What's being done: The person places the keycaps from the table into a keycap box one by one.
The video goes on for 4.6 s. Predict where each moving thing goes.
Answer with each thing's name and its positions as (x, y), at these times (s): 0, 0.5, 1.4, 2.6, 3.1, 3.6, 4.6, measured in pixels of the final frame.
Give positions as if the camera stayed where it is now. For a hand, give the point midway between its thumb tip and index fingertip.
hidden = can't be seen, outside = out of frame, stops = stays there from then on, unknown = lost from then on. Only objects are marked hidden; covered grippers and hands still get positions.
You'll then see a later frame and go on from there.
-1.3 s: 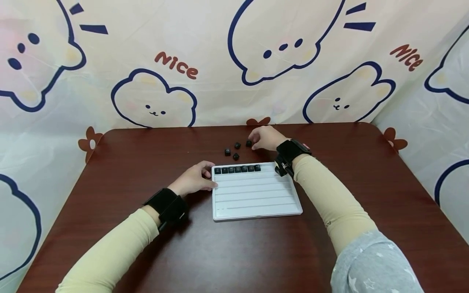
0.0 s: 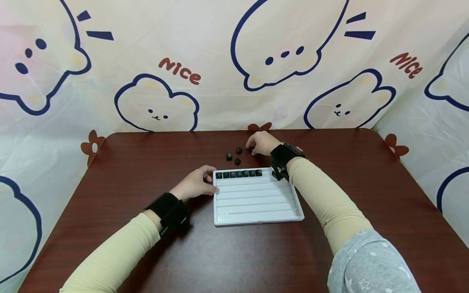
black keycap: (251, 149) (251, 152) (257, 157) (266, 165) (267, 171) stops
right hand: (257, 150) (258, 153) (265, 159) (273, 169) (274, 174) stops

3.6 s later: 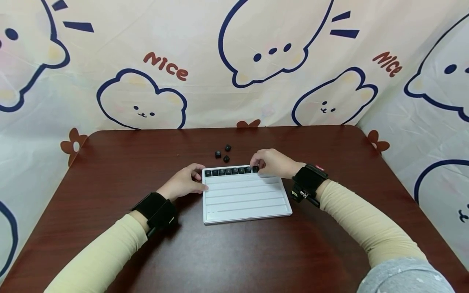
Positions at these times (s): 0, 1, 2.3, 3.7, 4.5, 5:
right hand: (263, 171) (262, 171) (262, 171) (265, 166) (252, 160) (238, 159)

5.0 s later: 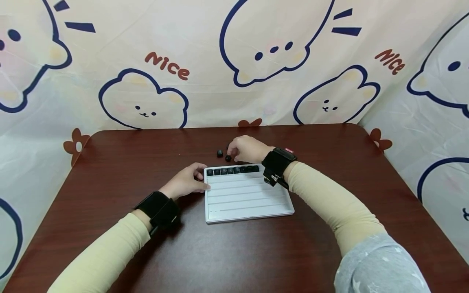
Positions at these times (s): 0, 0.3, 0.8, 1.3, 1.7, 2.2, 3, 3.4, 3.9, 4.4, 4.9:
black keycap: (228, 158) (227, 158) (228, 157) (228, 158) (229, 157) (230, 157) (238, 155) (244, 155) (249, 158) (256, 161) (261, 163)
right hand: (239, 158) (235, 158) (236, 158) (236, 159) (236, 160) (236, 160) (244, 157) (250, 159) (256, 161) (263, 164) (268, 166)

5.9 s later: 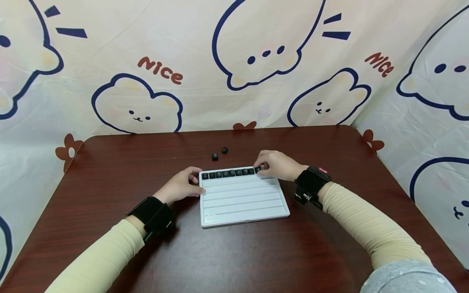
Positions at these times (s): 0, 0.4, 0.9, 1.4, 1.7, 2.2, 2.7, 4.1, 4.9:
right hand: (264, 172) (263, 172) (264, 173) (266, 172) (265, 172) (265, 172) (265, 172) (263, 165) (243, 155)

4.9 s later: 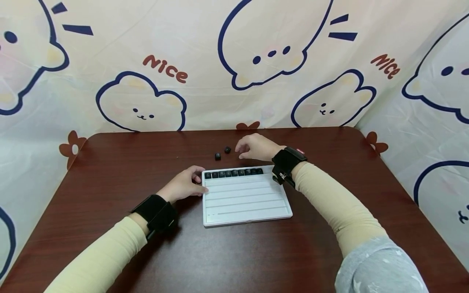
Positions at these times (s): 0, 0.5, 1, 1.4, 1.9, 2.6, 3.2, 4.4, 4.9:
black keycap: (227, 150) (227, 150) (226, 150) (227, 151) (229, 150) (234, 149) (243, 151) (264, 164) (266, 168)
right hand: (246, 155) (234, 151) (231, 151) (231, 153) (235, 152) (240, 150) (249, 153) (271, 167) (272, 171)

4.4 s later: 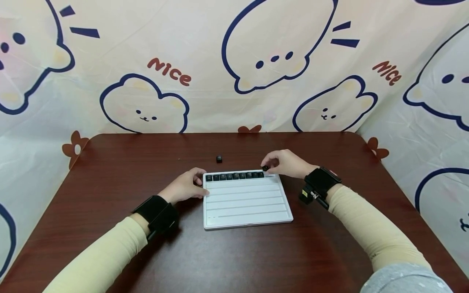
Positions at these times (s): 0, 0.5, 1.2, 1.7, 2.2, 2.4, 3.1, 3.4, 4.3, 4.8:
right hand: (272, 170) (273, 175) (273, 177) (275, 176) (275, 176) (275, 175) (264, 157) (254, 153) (229, 159) (224, 160)

